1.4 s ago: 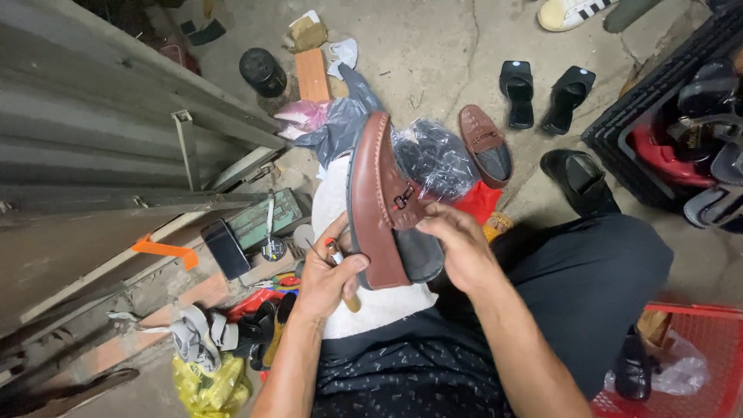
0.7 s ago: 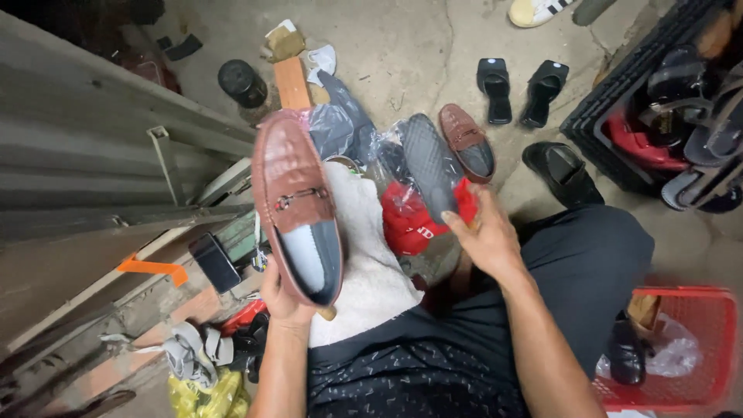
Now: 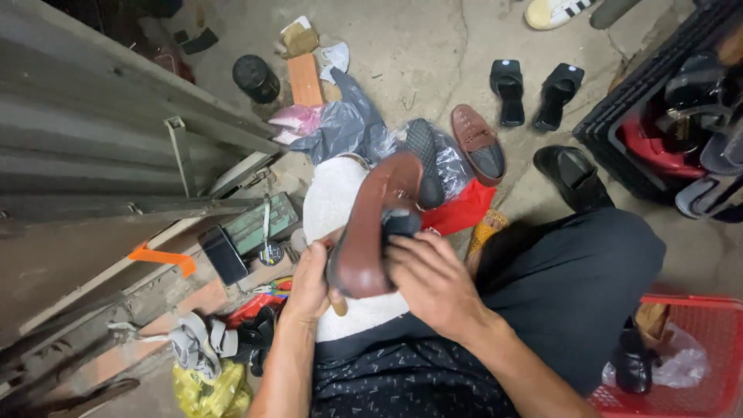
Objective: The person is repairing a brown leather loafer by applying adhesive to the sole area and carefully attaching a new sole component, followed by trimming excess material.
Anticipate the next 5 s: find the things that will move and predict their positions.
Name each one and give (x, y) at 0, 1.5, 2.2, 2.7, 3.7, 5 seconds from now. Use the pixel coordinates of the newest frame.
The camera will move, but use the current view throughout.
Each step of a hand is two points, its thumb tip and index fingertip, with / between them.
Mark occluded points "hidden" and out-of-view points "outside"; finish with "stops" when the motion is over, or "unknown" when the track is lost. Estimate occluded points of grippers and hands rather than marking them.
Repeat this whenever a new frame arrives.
brown leather loafer: (377, 223) (473, 234) (465, 238) (442, 254) (484, 251) (431, 244)
small glue tube with red cap: hidden (364, 276) (359, 266) (362, 277) (382, 288) (273, 240)
wooden-handled awl: (338, 303) hidden (367, 313) hidden hidden hidden
left hand: (323, 231)/(358, 227) (403, 294)/(396, 236) (387, 271)/(390, 234) (405, 289)/(395, 244) (417, 318)/(415, 251) (280, 237)/(279, 244)
right hand: (393, 271)/(389, 263) (480, 245)/(483, 215) (459, 292)/(463, 249) (451, 265)/(448, 246) (471, 292)/(473, 301) (424, 257)/(431, 244)

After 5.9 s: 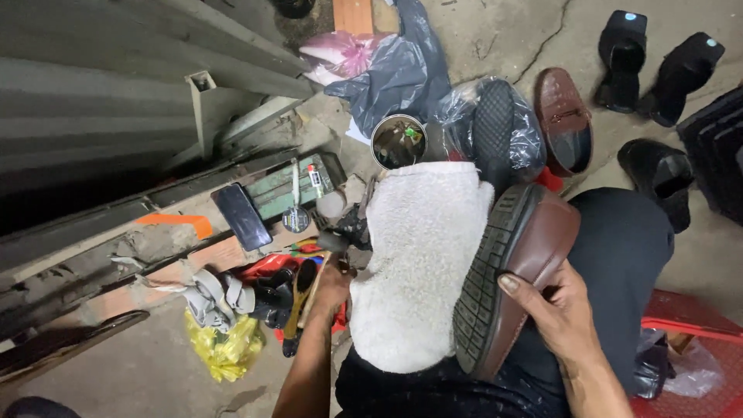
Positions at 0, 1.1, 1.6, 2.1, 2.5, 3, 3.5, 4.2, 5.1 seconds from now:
brown leather loafer: (514, 273) (526, 272) (526, 271) (526, 282) (539, 312) (522, 305) (525, 310) (533, 325) (542, 302)
wooden-handled awl: hidden hidden hidden hidden (433, 296) (477, 299) (445, 316) (420, 318) hidden
thin white wax stick: (296, 183) (298, 180) (306, 186) (353, 205) (482, 280) (453, 277) (453, 282) (452, 300) (298, 179)
left hand: (351, 270)/(346, 250) (313, 203)/(301, 189) (307, 195)/(295, 193) (363, 227)/(353, 220) (454, 299)/(467, 281) (462, 326)/(473, 299) (433, 340)/(440, 319) (445, 314)/(436, 284) (295, 196)/(294, 202)
right hand: (511, 279)/(520, 273) (519, 271)/(529, 273) (520, 274)/(527, 254) (519, 289)/(527, 271) (519, 290)/(544, 235) (492, 288)/(538, 242) (491, 295)/(552, 238) (493, 321)/(543, 264) (526, 322)/(532, 294)

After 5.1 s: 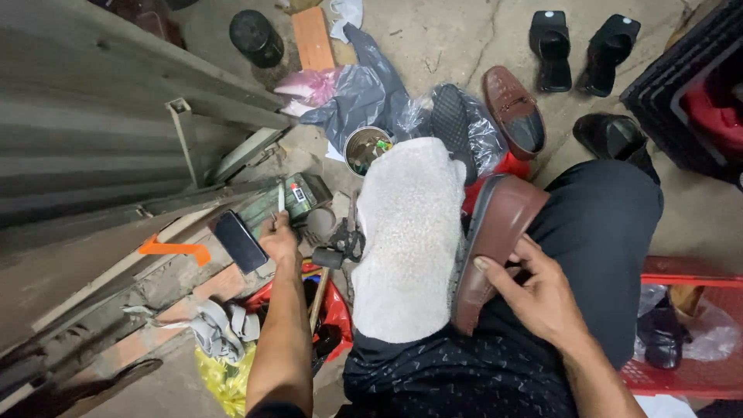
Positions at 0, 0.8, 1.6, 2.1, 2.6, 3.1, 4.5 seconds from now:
brown leather loafer: (493, 246) (480, 249) (503, 311) (499, 303) (496, 301) (488, 296) (497, 292)
wooden-handled awl: hidden (307, 239) (460, 288) (470, 281) (466, 279) (471, 272) (480, 267)
left hand: (280, 213)/(281, 220) (313, 240)/(306, 224) (449, 322)/(460, 294) (452, 310)/(471, 284) (447, 307)/(468, 282) (451, 292)/(482, 261) (471, 280)/(492, 256)
right hand: (483, 267)/(484, 241) (473, 266)/(473, 264) (497, 316)/(517, 321) (494, 300)/(507, 307) (492, 300)/(509, 309) (493, 295)/(528, 305) (504, 293)/(526, 298)

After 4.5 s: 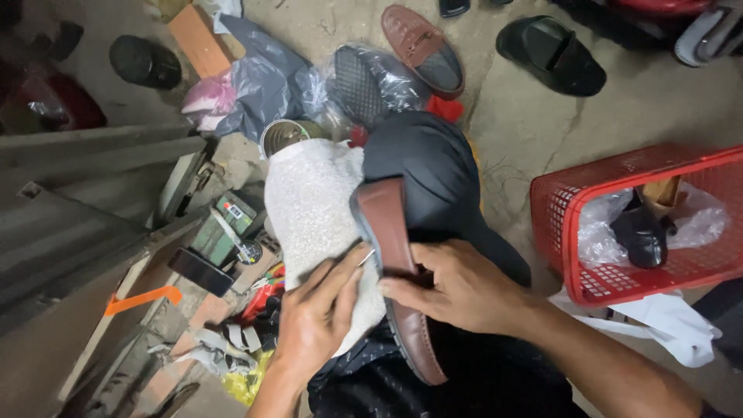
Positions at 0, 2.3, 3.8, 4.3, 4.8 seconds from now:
brown leather loafer: (397, 274) (402, 282) (402, 282) (399, 287) (404, 292)
wooden-handled awl: (362, 260) (331, 305) (339, 282) (351, 273) (350, 264)
left hand: (353, 277)/(364, 249) (252, 273)/(259, 263) (331, 295)/(336, 285) (360, 302)/(359, 300) (348, 280)/(343, 271)
right hand: (388, 280)/(416, 277) outside (470, 254)/(467, 209) (414, 322)/(402, 313) (481, 243)/(467, 216)

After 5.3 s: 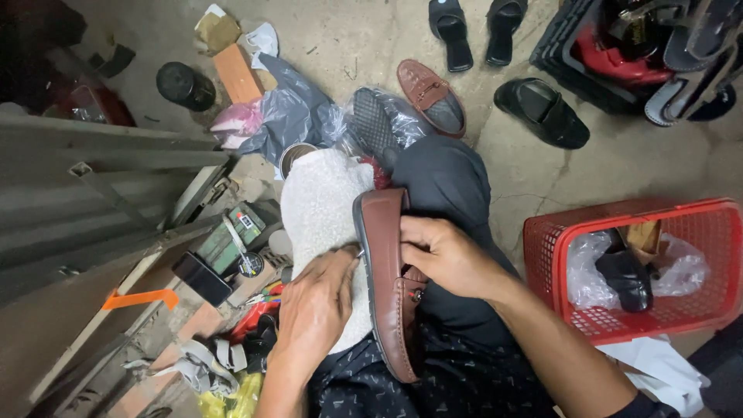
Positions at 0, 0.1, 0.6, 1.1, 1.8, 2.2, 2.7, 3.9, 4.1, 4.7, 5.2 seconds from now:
wooden-handled awl: (354, 257) (356, 257) (356, 264) (353, 263) (293, 302) (340, 275) (291, 310) (340, 280) (334, 282) (319, 288) (305, 294)
thin black thread: hidden hidden hidden hidden (338, 265) (372, 246) (331, 277) (350, 297) (349, 275) hidden hidden
left hand: (347, 267)/(354, 263) (349, 267)/(358, 260) (348, 274)/(357, 263) (368, 272)/(354, 272) (310, 300)/(306, 310) (357, 277)/(361, 265) (301, 311)/(312, 317) (342, 285)/(354, 268) (314, 322)/(325, 296) (267, 319)/(274, 319) (320, 294)/(324, 277)
right hand: (393, 246)/(373, 246) (396, 250)/(372, 241) (399, 269)/(374, 256) (434, 266)/(362, 248) (419, 250)/(378, 216) (379, 281)/(396, 221) (383, 277)/(401, 213) (390, 264)/(397, 274) (387, 270)/(405, 254) outside (624, 260)/(649, 237)

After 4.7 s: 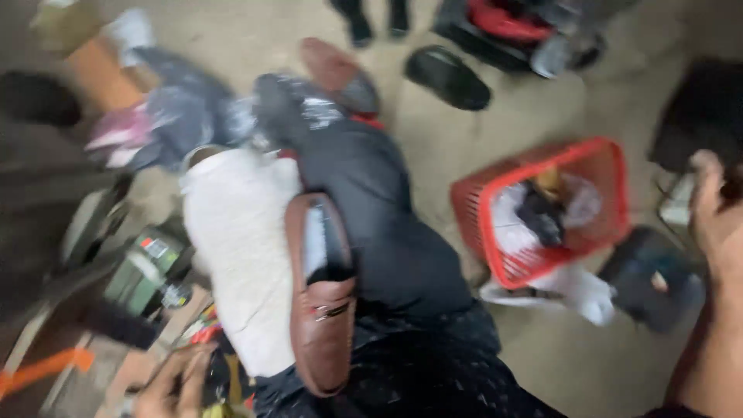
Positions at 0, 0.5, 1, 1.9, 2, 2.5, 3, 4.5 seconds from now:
brown leather loafer: (322, 293) (322, 293) (327, 289) (334, 247) (333, 211) (380, 172) (385, 167) (386, 206)
wooden-handled awl: (248, 312) (237, 320) (255, 313) (286, 321) (289, 322) (308, 327) (321, 317) (196, 392)
thin black thread: hidden hidden (279, 279) (272, 294) (269, 285) (230, 341) (237, 339) hidden
left hand: (202, 354)/(212, 351) (251, 318)/(253, 297) (266, 302)/(270, 288) (230, 386)/(246, 371) (249, 365)/(262, 340) (313, 331)/(325, 311) (323, 327)/(338, 315) (233, 358)/(236, 338)
right hand: (688, 175)/(703, 211) (536, 215)/(553, 190) (303, 281)/(333, 287) (306, 255)/(329, 268) (301, 224)/(313, 238) (375, 157)/(377, 165) (383, 155)/(392, 178) (369, 220)/(410, 250)

